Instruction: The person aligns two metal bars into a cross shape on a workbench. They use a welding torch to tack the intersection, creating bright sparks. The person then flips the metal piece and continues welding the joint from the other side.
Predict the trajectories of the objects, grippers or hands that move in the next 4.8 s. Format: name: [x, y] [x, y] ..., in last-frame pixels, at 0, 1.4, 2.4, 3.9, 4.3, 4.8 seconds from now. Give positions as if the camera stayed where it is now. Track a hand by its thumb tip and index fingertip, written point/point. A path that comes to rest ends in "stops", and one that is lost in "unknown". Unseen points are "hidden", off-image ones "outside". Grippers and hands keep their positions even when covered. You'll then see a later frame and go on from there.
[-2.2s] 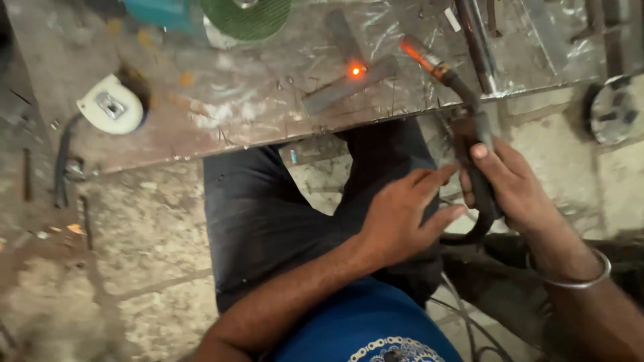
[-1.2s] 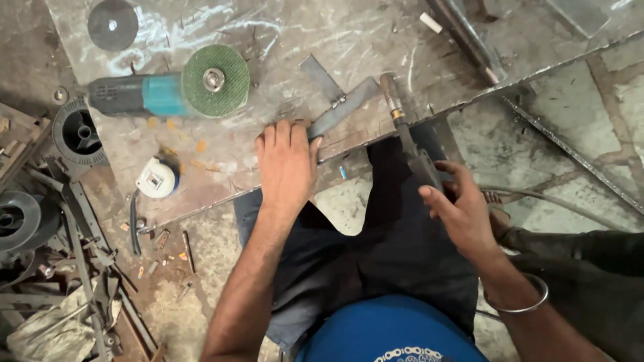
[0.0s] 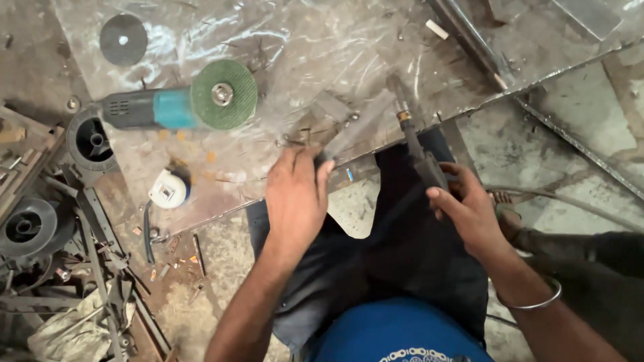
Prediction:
T-shaped welded metal bars: [351, 123] [340, 102] stops
welding torch with black handle: [421, 156] [217, 224] [200, 194] [187, 200] stops
left hand: [331, 166]/[317, 151] [453, 231]/[411, 162] [448, 234]/[418, 152] [442, 239]/[413, 154] [445, 244]/[405, 161] [448, 242]/[404, 157]
right hand: [430, 192]/[436, 167] [451, 156]/[460, 175] [444, 145]/[453, 167] [435, 147]/[443, 168] [425, 155]/[436, 175] [428, 152]/[444, 175]

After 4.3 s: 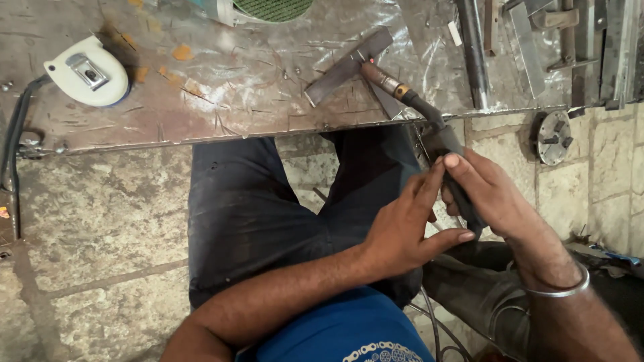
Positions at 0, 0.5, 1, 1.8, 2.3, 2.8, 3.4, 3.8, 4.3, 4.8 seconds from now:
T-shaped welded metal bars: [358, 68] [358, 68] [358, 68] [368, 74] [344, 71] [371, 77] [464, 15] [474, 24] [348, 47] [282, 35]
welding torch with black handle: [443, 139] [443, 137] [438, 136] [574, 87] hidden hidden [606, 9] stops
left hand: [468, 241]/[438, 158] [473, 240]/[439, 154] [470, 237]/[435, 151] [366, 112]/[352, 71] [345, 106]/[332, 88] [368, 100]/[355, 91] [471, 124]/[489, 124] [475, 157]/[500, 161] [400, 155]/[407, 141] [384, 190]/[390, 143]
right hand: [453, 157]/[443, 177] [456, 156]/[449, 179] [449, 154]/[439, 174] [588, 85]/[546, 119] [491, 40]/[487, 47] unknown

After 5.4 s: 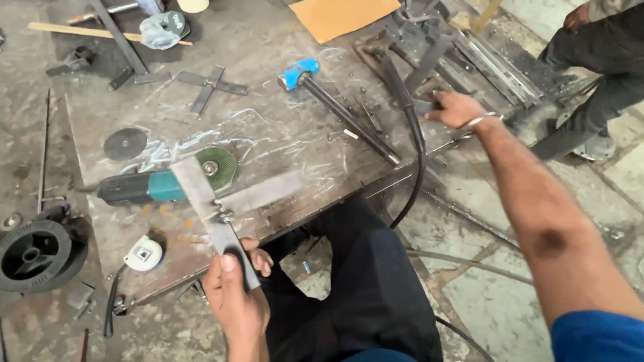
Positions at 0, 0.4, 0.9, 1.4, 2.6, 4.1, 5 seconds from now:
T-shaped welded metal bars: [219, 209] [252, 192] [283, 176] [285, 186] [299, 202] [282, 195] [250, 192]
steel try square: [423, 72] [471, 87] [413, 222] [335, 215] [390, 199] [385, 181] [477, 101]
left hand: [228, 256]/[253, 243] [241, 239]/[274, 234] [287, 227]/[293, 238] [295, 240]/[288, 251] [310, 251]/[305, 238] [296, 241]/[302, 240] [240, 247]/[261, 228]
right hand: [425, 117]/[437, 109] [479, 145]/[496, 133] [394, 252]/[388, 234] [323, 271]/[321, 233] [331, 275]/[330, 233] [343, 264]/[338, 240] [441, 132]/[444, 129]

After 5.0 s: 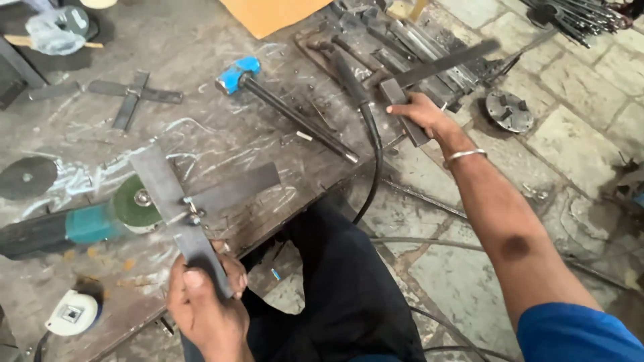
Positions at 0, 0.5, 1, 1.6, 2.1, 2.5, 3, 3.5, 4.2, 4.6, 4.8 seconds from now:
T-shaped welded metal bars: [189, 209] [217, 200] [277, 193] [258, 213] [243, 205] [241, 201] [236, 193] [274, 192] [268, 218] [246, 211] [244, 187]
steel try square: [418, 74] [384, 70] [370, 126] stops
left hand: [188, 276]/[212, 246] [215, 256]/[233, 234] [250, 230]/[290, 224] [263, 241]/[248, 239] [239, 230]/[221, 215] [236, 233]/[219, 224] [227, 214]/[213, 212] [220, 218]/[238, 242] [298, 241]/[299, 240] [324, 250]/[325, 237] [323, 268]/[327, 259]
right hand: [387, 110]/[389, 106] [369, 111]/[381, 100] [379, 148]/[390, 135] [318, 204]/[325, 188] [340, 218]/[346, 205] [311, 215]/[314, 203] [288, 258]/[287, 239] [300, 251]/[300, 238] [307, 222]/[298, 218] [275, 205]/[263, 193] [266, 181]/[256, 170]

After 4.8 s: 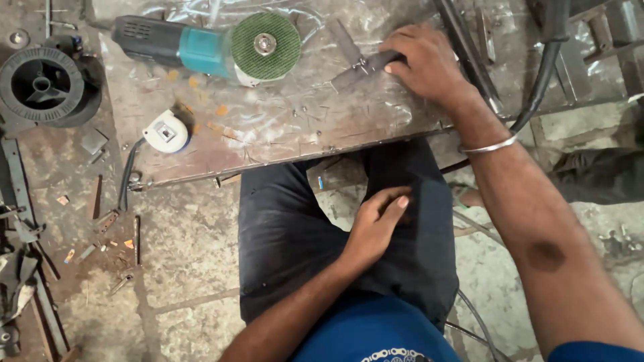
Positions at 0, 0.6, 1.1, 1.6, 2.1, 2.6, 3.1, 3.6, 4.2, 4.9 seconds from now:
T-shaped welded metal bars: [361, 64] [365, 66] [361, 67] [388, 44] [401, 55] [398, 72] [417, 66] [381, 92] [384, 98] [380, 95]
left hand: [404, 199]/[410, 191] [408, 204]/[411, 201] [406, 203]/[409, 200] [407, 202]/[411, 199] [407, 205]/[410, 204] [401, 198]/[405, 195] [400, 194]/[402, 191] [363, 155]/[347, 132] [362, 135]/[351, 110] [359, 124]/[344, 111]
right hand: [388, 70]/[385, 49] [393, 69]/[394, 44] [387, 76]/[387, 54] [405, 65]/[409, 51] [434, 78]/[427, 78] [409, 105]/[418, 100] [415, 99]/[419, 97] [362, 137]/[357, 118] [382, 166]/[371, 160] [392, 165]/[380, 162]

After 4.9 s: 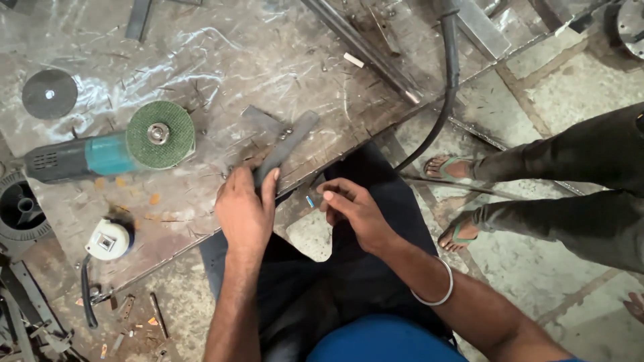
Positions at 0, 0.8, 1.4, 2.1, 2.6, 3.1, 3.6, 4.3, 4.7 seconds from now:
T-shaped welded metal bars: [285, 136] [252, 148] [277, 146] [293, 166] [287, 170] [279, 160] [259, 151] [252, 146] [261, 148]
left hand: [274, 172]/[256, 164] [248, 187]/[246, 181] [263, 189]/[257, 176] [275, 193]/[268, 179] [271, 189]/[263, 177] [262, 193]/[254, 182] [245, 191]/[237, 178] [251, 189]/[241, 178] [259, 182]/[248, 182]
right hand: [328, 193]/[320, 192] [322, 203]/[317, 200] [321, 205]/[315, 203] [385, 115]/[378, 112] [376, 43]/[393, 22] [374, 51]/[385, 38] [384, 25]/[390, 15] [106, 6]/outside [119, 4]/outside

